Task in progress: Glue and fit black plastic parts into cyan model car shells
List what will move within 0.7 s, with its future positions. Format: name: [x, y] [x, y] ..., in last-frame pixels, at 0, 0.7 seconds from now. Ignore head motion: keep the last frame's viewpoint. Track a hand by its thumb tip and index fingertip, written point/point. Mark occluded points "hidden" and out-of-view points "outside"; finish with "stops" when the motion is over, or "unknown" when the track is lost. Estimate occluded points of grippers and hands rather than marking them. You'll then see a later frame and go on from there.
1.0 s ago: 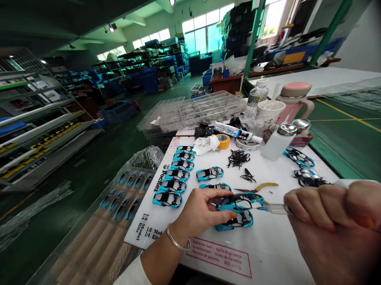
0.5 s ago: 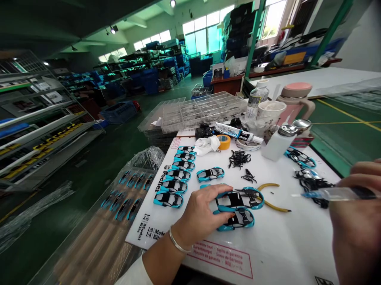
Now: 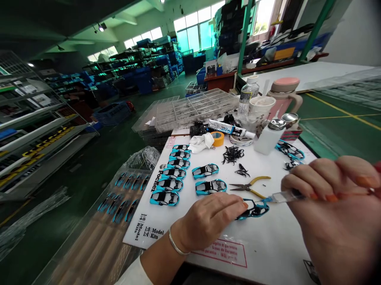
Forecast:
right hand: outside/[356, 189] [351, 174]/[337, 180]

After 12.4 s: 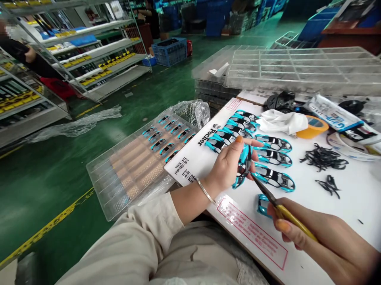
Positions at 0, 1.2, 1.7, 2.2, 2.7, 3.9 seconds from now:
yellow-handled pliers: hidden [276, 206] [276, 207] [284, 207] [289, 208] [293, 208]
cyan model car shell: [242, 165] [252, 171] [254, 170] [257, 169] [267, 165] [273, 163]
left hand: [244, 137]/[265, 144] [263, 148]/[271, 142] [269, 151]/[272, 142] [281, 161]/[271, 141] [293, 181]/[276, 146] [289, 191]/[280, 145]

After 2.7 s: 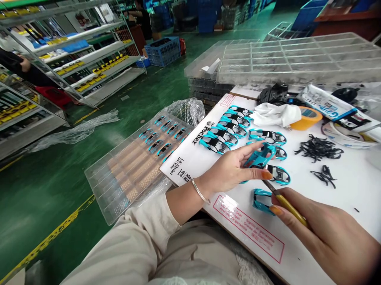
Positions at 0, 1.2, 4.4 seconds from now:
left hand: [282, 175]/[267, 140] [278, 185]/[270, 139] [262, 148]/[278, 140]
right hand: [272, 211]/[278, 212] [276, 213]/[276, 207] [274, 211]/[271, 203]

